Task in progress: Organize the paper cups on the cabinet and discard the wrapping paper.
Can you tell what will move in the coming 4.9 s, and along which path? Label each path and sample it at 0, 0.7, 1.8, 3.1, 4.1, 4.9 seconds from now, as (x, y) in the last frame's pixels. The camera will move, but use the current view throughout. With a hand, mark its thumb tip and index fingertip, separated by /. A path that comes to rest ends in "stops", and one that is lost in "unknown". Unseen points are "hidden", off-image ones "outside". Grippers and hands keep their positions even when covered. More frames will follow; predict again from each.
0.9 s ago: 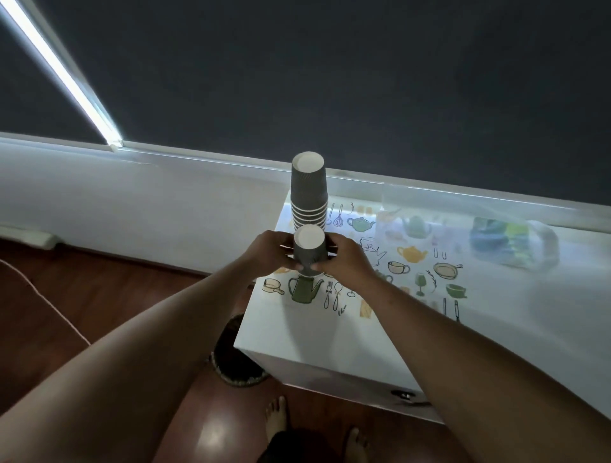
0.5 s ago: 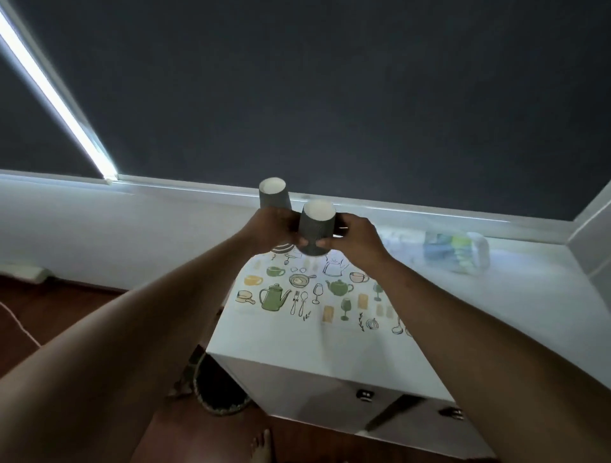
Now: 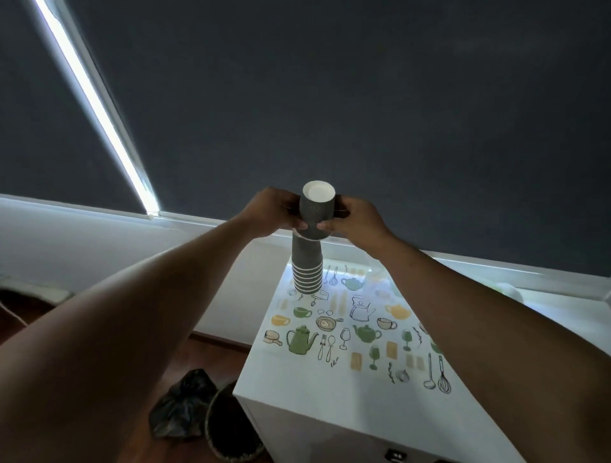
gray paper cup: (317, 209) (303, 234) stops
clear plastic wrapper with green label: (503, 291) (503, 291) (503, 291) (403, 363) (405, 335) (420, 322)
left hand: (302, 232)/(307, 211) (289, 253)/(296, 238) (385, 292)/(367, 297) (404, 324)/(400, 329) (415, 323)/(408, 312) (424, 300)/(425, 314)
right hand: (320, 230)/(322, 205) (305, 250)/(308, 232) (502, 296)/(537, 300) (431, 330)/(428, 326) (439, 324)/(427, 331) (472, 322)/(462, 324)

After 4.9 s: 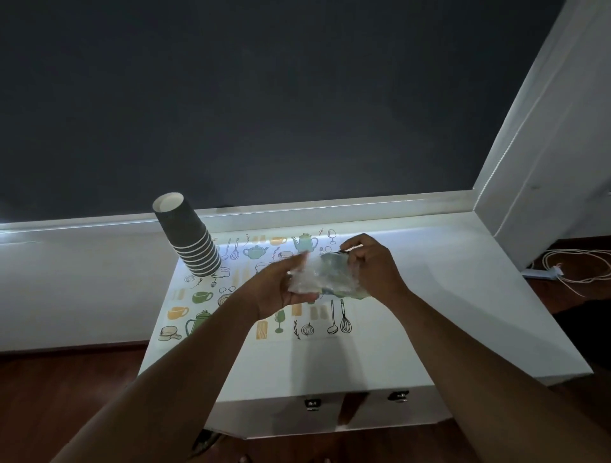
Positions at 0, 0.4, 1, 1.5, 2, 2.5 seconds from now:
clear plastic wrapper with green label: (327, 274) (318, 272) (212, 294) (105, 320) (131, 394) (174, 400)
left hand: (307, 255)/(315, 268) (298, 273)/(299, 257) (186, 307)/(183, 294) (80, 329)/(89, 322) (117, 394)/(115, 395) (159, 401)/(155, 398)
right hand: (360, 263)/(347, 269) (335, 274)/(327, 265) (239, 286)/(214, 290) (102, 318)/(104, 301) (139, 388)/(139, 387) (182, 405)/(182, 382)

